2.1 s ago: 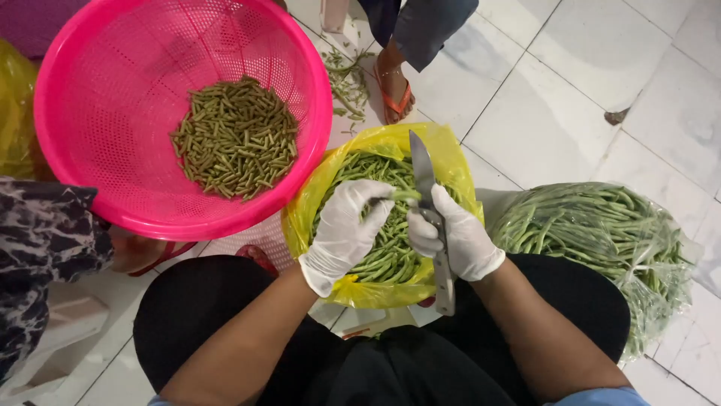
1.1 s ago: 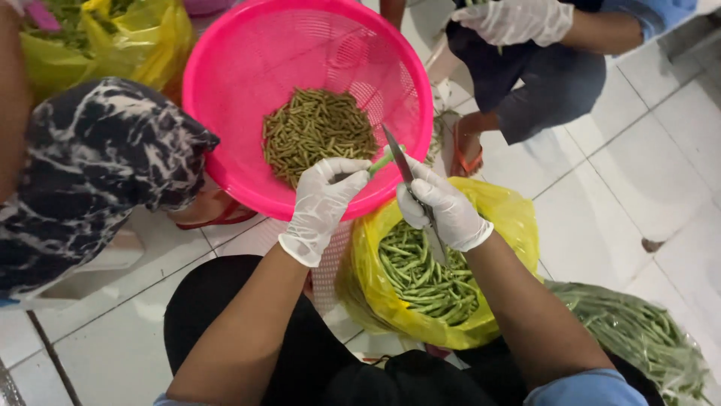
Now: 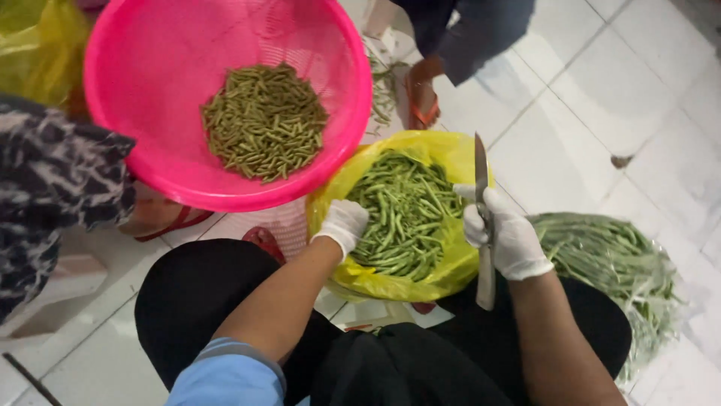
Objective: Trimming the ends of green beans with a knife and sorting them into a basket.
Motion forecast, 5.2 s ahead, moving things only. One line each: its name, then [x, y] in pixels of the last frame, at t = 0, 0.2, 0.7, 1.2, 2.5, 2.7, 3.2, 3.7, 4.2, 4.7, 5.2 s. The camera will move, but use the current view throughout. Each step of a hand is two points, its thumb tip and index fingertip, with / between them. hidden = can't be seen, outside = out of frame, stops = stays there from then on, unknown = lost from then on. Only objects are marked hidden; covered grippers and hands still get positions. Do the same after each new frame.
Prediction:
kitchen knife with pale handle: [483, 219] [497, 215] [473, 239] [453, 233] [470, 217] [475, 215] [450, 220] [465, 222] [434, 241] [404, 205] [326, 167]
green bean: hidden hidden hidden [432, 212] [432, 198] [438, 212] [420, 234] [430, 217] [309, 126] [342, 153] [289, 128]
left hand: [355, 219]/[358, 223] [348, 216]/[352, 218] [432, 217]/[430, 203] [426, 204]/[431, 200] [425, 225]/[431, 217] [430, 240]/[439, 237] [421, 248]/[421, 232] [419, 222]/[423, 209] [350, 148]/[356, 144] [334, 177]/[325, 162] [288, 152]/[279, 136]
right hand: [488, 184]/[458, 192] [502, 183]/[472, 184] [465, 222]/[446, 201] [451, 206]/[440, 209] [469, 194]/[456, 180] [475, 191]/[464, 187] [442, 215]/[448, 205] [485, 181]/[448, 209] [425, 200]/[410, 214] [392, 181]/[377, 164] [286, 133]/[280, 123]

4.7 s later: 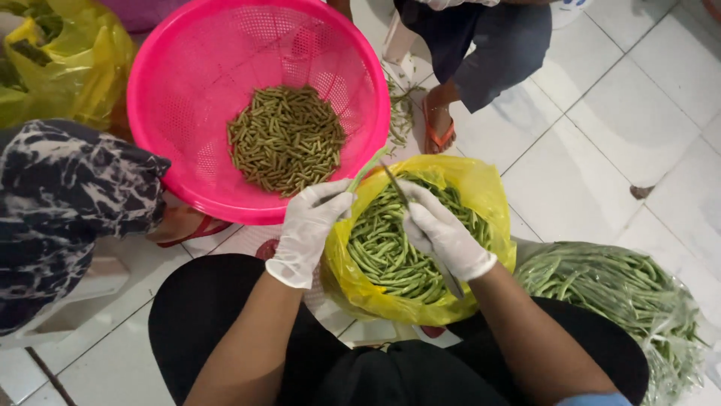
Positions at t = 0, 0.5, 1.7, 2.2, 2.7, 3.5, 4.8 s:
kitchen knife with pale handle: [420, 228] [346, 187] [341, 198] [366, 176] [395, 151] [502, 259] [500, 248]
green bean: [362, 174] [313, 149] [302, 155] [303, 144] hidden hidden hidden
left hand: [353, 196]/[345, 181] [310, 171]/[303, 156] [305, 170]/[296, 159] [298, 169]/[291, 158] [355, 174]/[355, 160] [432, 227]/[427, 215] [421, 218]/[414, 212]
right hand: [410, 205]/[395, 187] [311, 154]/[305, 145] [301, 167]/[294, 151] [275, 152]/[296, 158] [390, 142]/[373, 133] [505, 228]/[478, 214] [511, 198]/[484, 237]

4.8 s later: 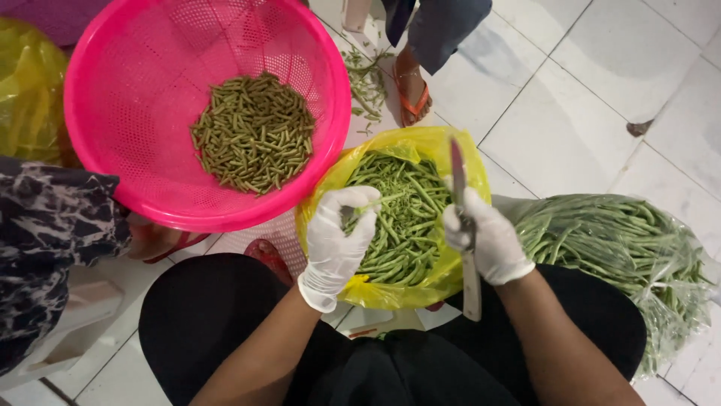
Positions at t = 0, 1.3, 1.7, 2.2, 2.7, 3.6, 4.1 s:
kitchen knife with pale handle: [465, 226] [440, 241] [465, 231] [460, 232] [455, 236] [443, 244] [456, 225]
green bean: [377, 202] [286, 151] hidden hidden hidden hidden hidden
green bean: hidden hidden hidden hidden [402, 230] [423, 233] [344, 196]
left hand: [375, 207]/[365, 202] [296, 159]/[295, 148] [370, 223]/[372, 221] [385, 234]/[377, 231] [389, 246]/[387, 235] [414, 238]/[419, 232] [326, 195]/[331, 185]
right hand: [471, 169]/[448, 215] [433, 207]/[414, 208] [462, 182]/[445, 215] [457, 200]/[438, 202] [457, 196]/[419, 200] [443, 205]/[429, 237] [462, 179]/[444, 190]

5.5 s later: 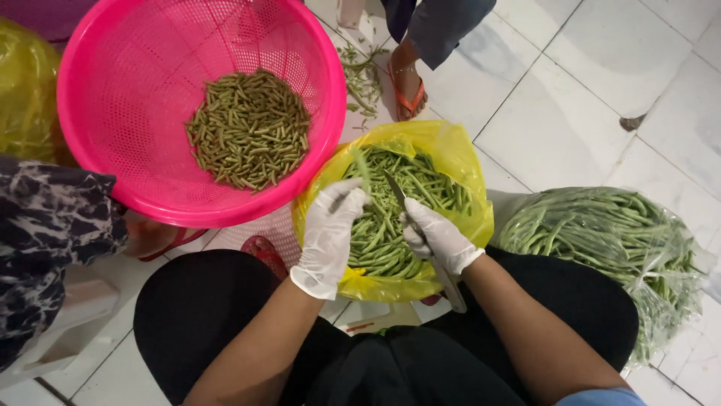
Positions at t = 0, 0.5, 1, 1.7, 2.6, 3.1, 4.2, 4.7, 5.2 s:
kitchen knife with pale handle: [424, 238] [421, 225] [354, 211] [345, 184] [366, 173] [469, 226] [450, 219] [463, 214] [458, 218]
green bean: [363, 175] [352, 176] [293, 153] [312, 160] hidden hidden hidden hidden hidden
green bean: hidden hidden hidden hidden hidden hidden [428, 218] [387, 192] [417, 219]
left hand: [364, 191]/[363, 176] [346, 191]/[339, 179] [287, 172]/[281, 160] [304, 169]/[300, 158] [346, 196]/[348, 193] [369, 236]/[370, 241] [421, 222]/[425, 211] [399, 193]/[393, 180] [434, 230]/[432, 205]
right hand: [409, 196]/[402, 223] [409, 194]/[391, 184] [325, 188]/[333, 186] [331, 161]/[322, 171] [353, 111]/[329, 141] [502, 180]/[444, 192] [452, 204]/[430, 202] [485, 192]/[439, 182] [480, 195]/[460, 228]

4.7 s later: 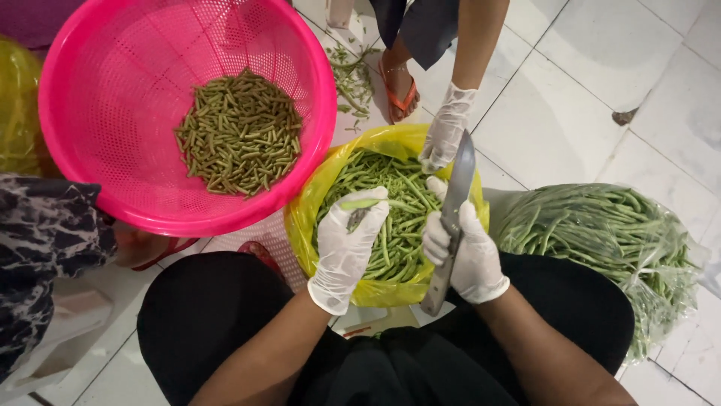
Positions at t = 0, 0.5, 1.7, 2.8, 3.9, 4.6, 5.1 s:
kitchen knife with pale handle: [451, 223] [447, 226] [418, 239] [316, 160] [425, 232] [420, 243] [433, 239]
green bean: [374, 203] [405, 229] [379, 230] hidden hidden hidden hidden
green bean: hidden hidden hidden hidden [364, 191] [399, 222] [396, 219]
left hand: [385, 203]/[380, 190] [422, 240]/[419, 215] [379, 220]/[385, 224] [301, 180]/[304, 169] [329, 185]/[329, 175] [397, 226]/[398, 216] [402, 209]/[386, 216]
right hand: [472, 200]/[426, 190] [468, 203]/[449, 236] [422, 214]/[399, 237] [307, 158]/[295, 147] [436, 202]/[401, 233] [415, 237]/[406, 213] [434, 221]/[409, 205]

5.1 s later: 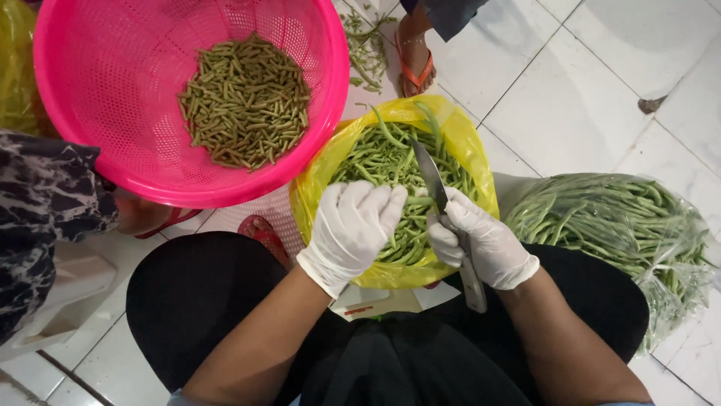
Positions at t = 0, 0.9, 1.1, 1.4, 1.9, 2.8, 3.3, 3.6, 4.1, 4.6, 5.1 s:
kitchen knife with pale handle: [447, 223] [453, 208] [463, 210] [463, 214] [445, 206] [272, 134] [440, 202] [474, 202] [447, 211] [438, 219] [449, 205]
green bean: [410, 201] [397, 199] [419, 207] [412, 205] [388, 182] [195, 131] hidden hidden hidden hidden hidden
green bean: hidden hidden hidden hidden hidden hidden hidden hidden hidden [412, 214] [377, 184]
left hand: [419, 190]/[401, 196] [400, 210]/[398, 201] [409, 224]/[411, 218] [400, 205]/[403, 193] [376, 188]/[374, 176] [207, 127]/[188, 117] [347, 218]/[350, 223] [349, 222]/[348, 227] [406, 206]/[410, 195] [402, 203]/[398, 211] [390, 185]/[388, 179]
right hand: [450, 205]/[424, 187] [464, 183]/[429, 171] [478, 176]/[441, 190] [478, 188]/[441, 209] [450, 162]/[429, 190] [216, 106]/[239, 112] [454, 157]/[422, 164] [502, 159]/[453, 161] [447, 193]/[427, 176] [437, 193]/[418, 207] [460, 165]/[435, 192]

